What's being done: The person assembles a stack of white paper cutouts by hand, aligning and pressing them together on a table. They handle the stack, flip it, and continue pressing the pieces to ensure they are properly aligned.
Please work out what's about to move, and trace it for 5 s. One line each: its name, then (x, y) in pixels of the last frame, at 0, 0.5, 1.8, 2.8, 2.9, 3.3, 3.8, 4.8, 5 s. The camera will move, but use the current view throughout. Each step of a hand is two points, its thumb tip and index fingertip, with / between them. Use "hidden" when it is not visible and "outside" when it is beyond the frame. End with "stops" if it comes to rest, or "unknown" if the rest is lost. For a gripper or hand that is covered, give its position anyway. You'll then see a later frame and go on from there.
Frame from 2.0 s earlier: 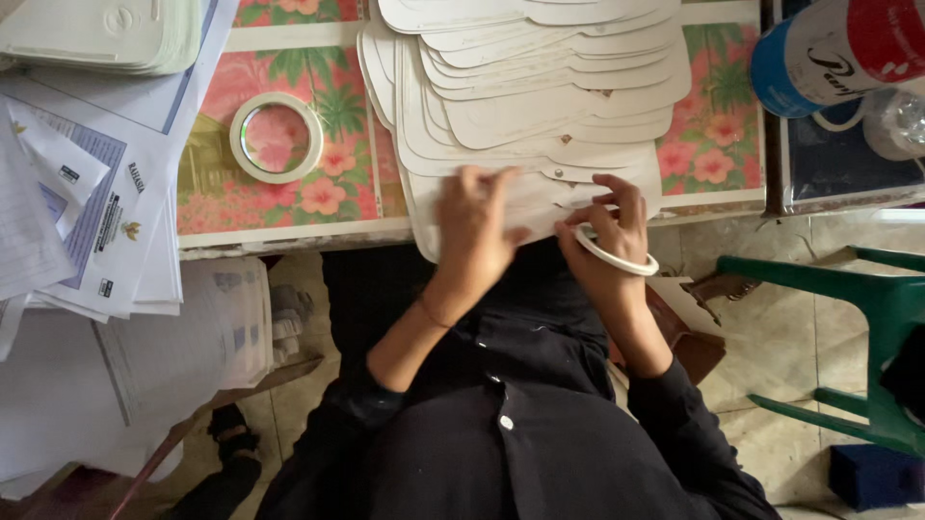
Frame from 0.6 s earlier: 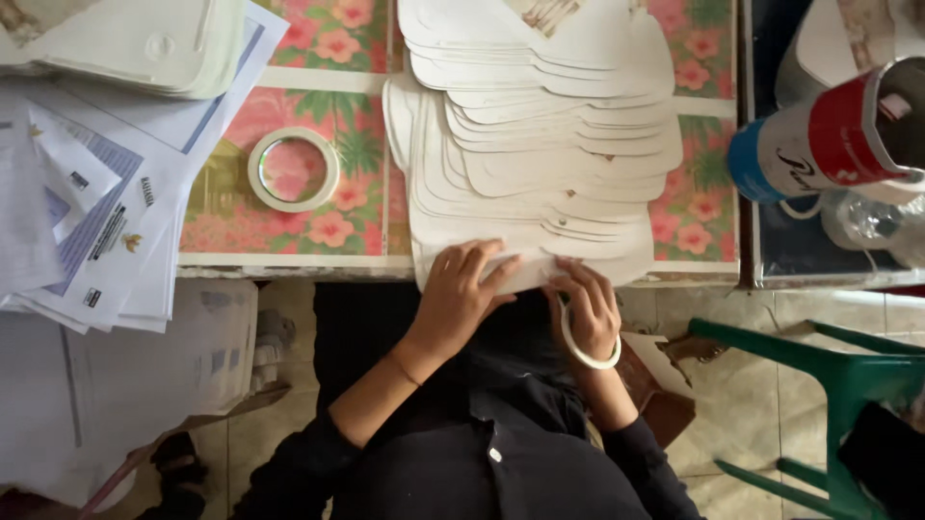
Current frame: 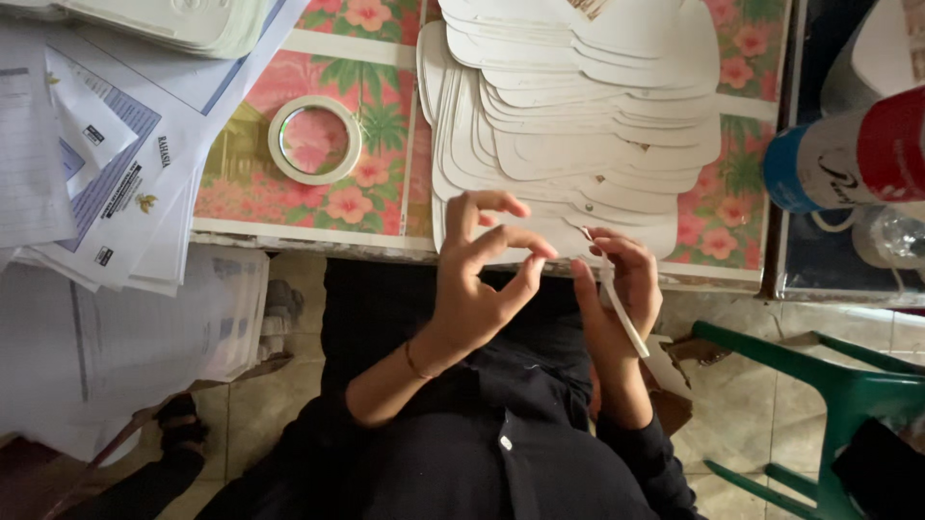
thin white tape roll: (624, 313) (557, 293) (641, 264) (556, 287) (551, 288) (645, 280) (665, 287) (614, 293) (566, 286)
stack of white paper cutouts: (555, 217) (549, 226) (561, 203) (548, 225) (548, 224) (557, 222) (573, 220) (556, 219) (554, 225)
left hand: (547, 266)/(552, 261) (479, 261)/(480, 199) (575, 231)/(566, 166) (483, 254)/(474, 187) (483, 261)/(473, 188) (487, 269)/(476, 188) (577, 236)/(571, 225) (557, 213)/(549, 140) (486, 238)/(479, 165)
right hand: (573, 267)/(604, 250) (504, 268)/(514, 265) (597, 225)/(602, 222) (501, 269)/(510, 262) (497, 267)/(507, 261) (589, 255)/(605, 252) (608, 239)/(630, 246) (570, 252)/(577, 244) (510, 268)/(518, 261)

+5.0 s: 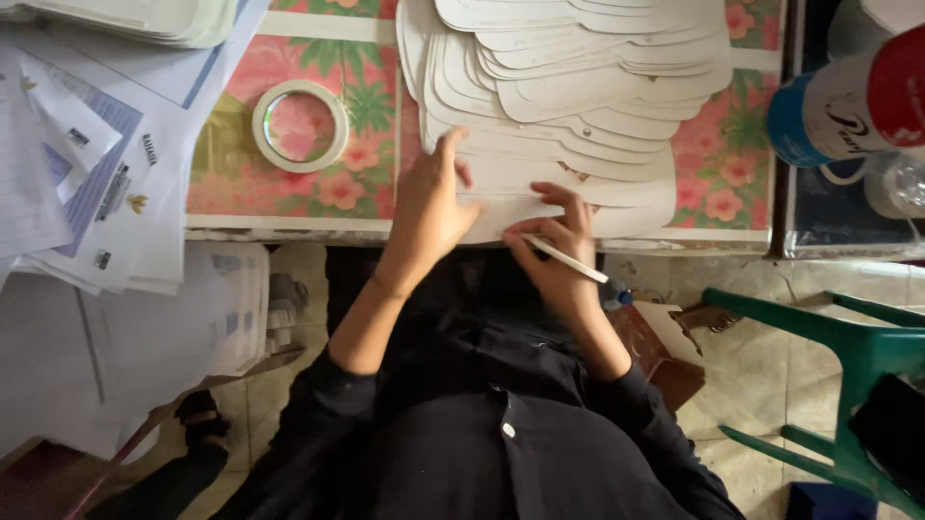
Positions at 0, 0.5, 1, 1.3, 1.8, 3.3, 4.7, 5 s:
thin white tape roll: (565, 259) (613, 261) (655, 260) (630, 228) (668, 204) (535, 228) (625, 219) (629, 220)
stack of white paper cutouts: (549, 196) (548, 194) (567, 188) (550, 173) (562, 158) (538, 178) (544, 187) (551, 181)
left hand: (481, 215)/(469, 140) (485, 247)/(476, 176) (570, 238)/(580, 196) (533, 203)/(552, 142) (554, 125)/(544, 127) (460, 197)/(455, 129) (469, 207)/(458, 134) (544, 205)/(541, 143)
right hand: (507, 244)/(514, 236) (551, 234)/(568, 229) (602, 216)/(617, 219) (587, 197)/(593, 193) (624, 148)/(621, 154) (482, 203)/(490, 199) (575, 201)/(589, 196) (586, 203)/(595, 199)

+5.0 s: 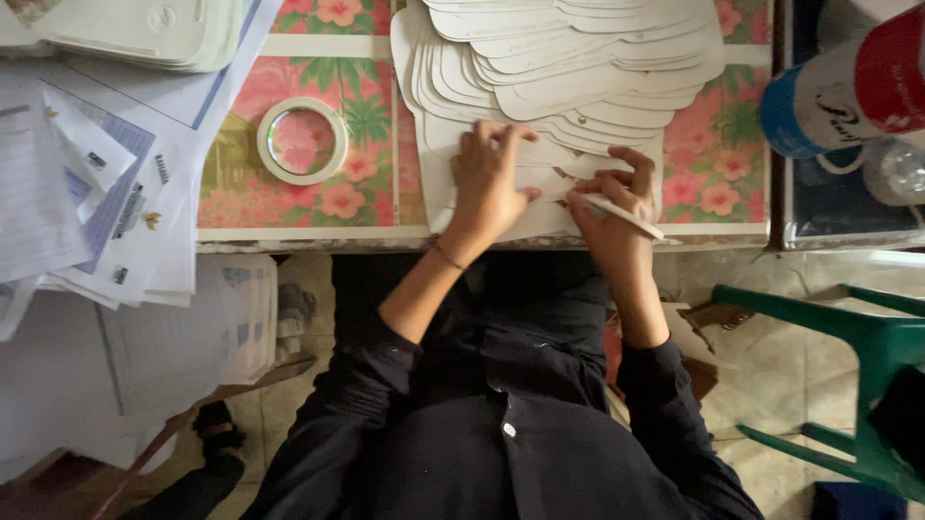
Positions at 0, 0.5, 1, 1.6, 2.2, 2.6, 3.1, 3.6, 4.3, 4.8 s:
thin white tape roll: (622, 217) (605, 253) (537, 260) (622, 246) (614, 228) (610, 240) (599, 258) (537, 267) (635, 256) (618, 233)
stack of white paper cutouts: (543, 182) (544, 188) (536, 199) (543, 197) (539, 183) (541, 187) (536, 197) (534, 192) (549, 199) (539, 186)
left hand: (538, 206)/(531, 146) (551, 205)/(533, 159) (465, 250)/(454, 192) (494, 245)/(482, 188) (554, 225)/(541, 154) (547, 210)/(535, 152) (500, 188)/(488, 135) (469, 248)/(454, 185) (537, 244)/(551, 201) (537, 209)/(533, 150)
right hand: (578, 202)/(587, 198) (563, 218)/(567, 215) (480, 248)/(488, 243) (568, 226)/(586, 226) (569, 203)/(578, 199) (564, 208)/(569, 206) (548, 230)/(553, 222) (490, 241)/(493, 239) (573, 216)/(589, 218) (567, 200)/(578, 186)

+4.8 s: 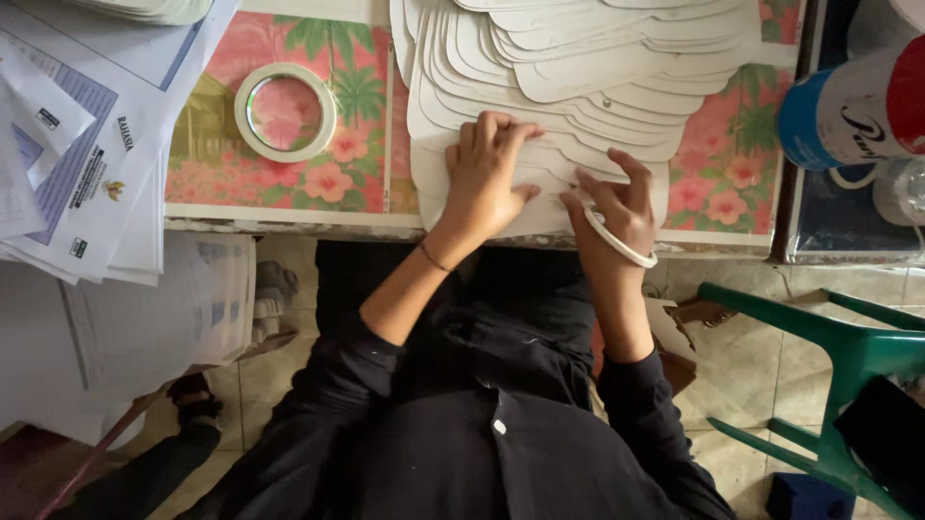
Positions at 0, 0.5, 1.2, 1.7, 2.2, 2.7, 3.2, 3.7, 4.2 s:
thin white tape roll: (620, 240) (599, 286) (588, 269) (636, 268) (612, 235) (602, 265) (553, 267) (557, 283) (547, 270)
left hand: (536, 205)/(538, 142) (541, 200)/(535, 140) (462, 244)/(450, 177) (560, 252)/(567, 200) (537, 199)/(537, 147) (541, 205)/(535, 148) (453, 224)/(452, 155) (464, 247)/(456, 180) (457, 243)/(459, 186)
right hand: (569, 199)/(582, 186) (554, 232)/(559, 230) (533, 236)/(546, 230) (582, 226)/(595, 220) (567, 198)/(574, 195) (560, 224)/(566, 224) (496, 246)/(504, 239) (502, 243)/(508, 236) (484, 246)/(494, 242)

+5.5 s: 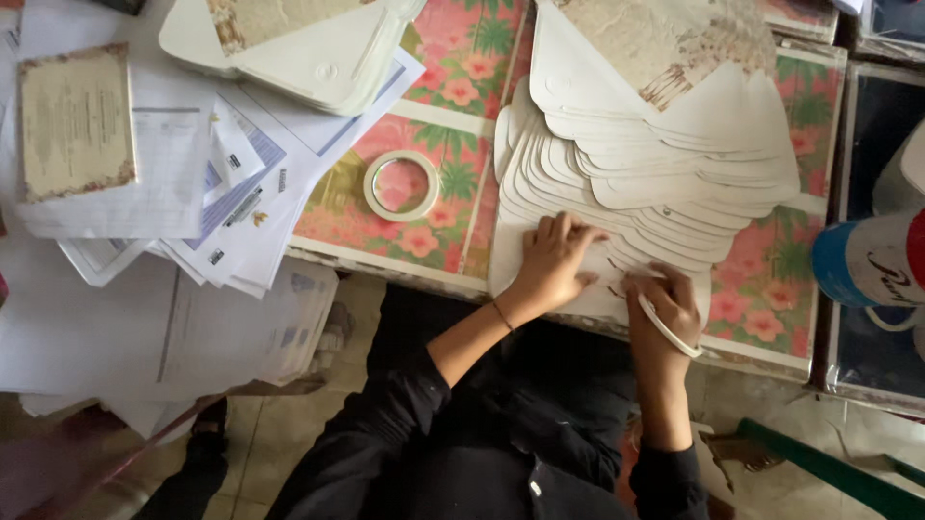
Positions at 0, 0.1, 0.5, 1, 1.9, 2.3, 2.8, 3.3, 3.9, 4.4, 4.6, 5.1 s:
thin white tape roll: (668, 326) (671, 328) (657, 344) (591, 341) (683, 351) (677, 328) (670, 349) (590, 342) (671, 347) (683, 339) (675, 329) (661, 354)
stack of white paper cutouts: (601, 274) (601, 275) (602, 281) (598, 287) (617, 291) (611, 283) (612, 283) (606, 290) (605, 291) (620, 273) (617, 276) (613, 283)
left hand: (597, 288)/(606, 242) (599, 292)/(602, 246) (610, 291)/(603, 247) (524, 308)/(531, 253) (635, 330)/(620, 278) (626, 306)/(613, 243) (610, 287)/(595, 246) (526, 311)/(520, 273) (538, 318)/(534, 273) (592, 258)/(596, 251) (590, 296)/(601, 243) (607, 298)/(596, 257)
right hand: (631, 293)/(635, 288) (636, 290)/(638, 284) (622, 299)/(625, 300) (543, 318)/(552, 312) (637, 312)/(648, 315) (637, 288)/(645, 293) (634, 302)/(635, 307) (539, 312)/(547, 310) (622, 314)/(637, 317) (647, 293)/(654, 293) (638, 292)/(641, 293) (627, 309)/(629, 311)

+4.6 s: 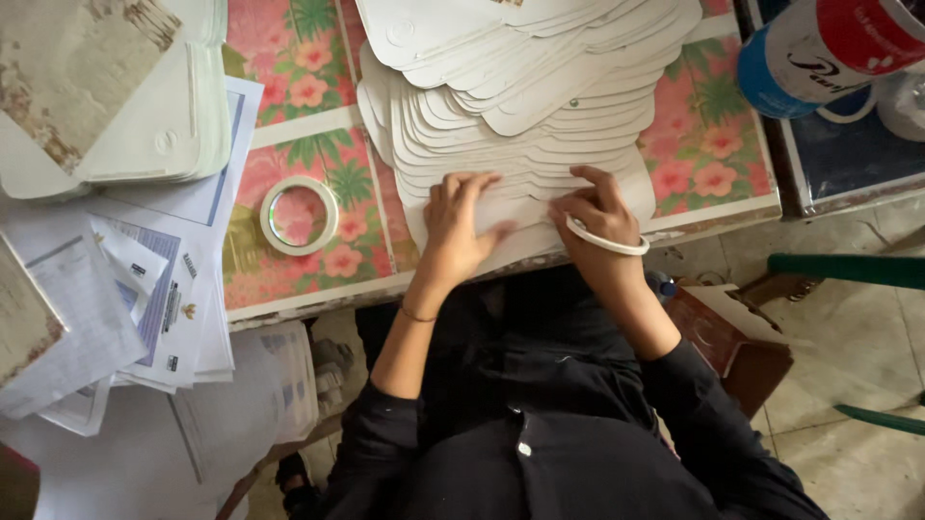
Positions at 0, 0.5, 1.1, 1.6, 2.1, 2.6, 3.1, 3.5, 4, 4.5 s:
thin white tape roll: (606, 237) (596, 272) (534, 294) (611, 253) (611, 237) (608, 256) (535, 286) (550, 287) (612, 257) (602, 239)
stack of white paper cutouts: (529, 211) (527, 220) (522, 226) (528, 225) (526, 209) (530, 221) (519, 230) (523, 230) (530, 224) (525, 209)
left hand: (515, 241)/(499, 186) (535, 234)/(501, 201) (469, 289)/(443, 235) (493, 275)/(471, 223) (501, 226)/(501, 168) (546, 232)/(515, 172) (460, 278)/(435, 212) (468, 286)/(440, 228) (550, 276)/(533, 214) (538, 240)/(513, 176)
right hand: (556, 218)/(559, 216) (546, 242)/(549, 242) (477, 285)/(482, 278) (556, 245)/(570, 240) (560, 217)/(566, 216) (556, 228)/(559, 226) (475, 283)/(484, 277) (496, 272)/(506, 262) (558, 244)/(570, 241) (553, 223)/(555, 221)

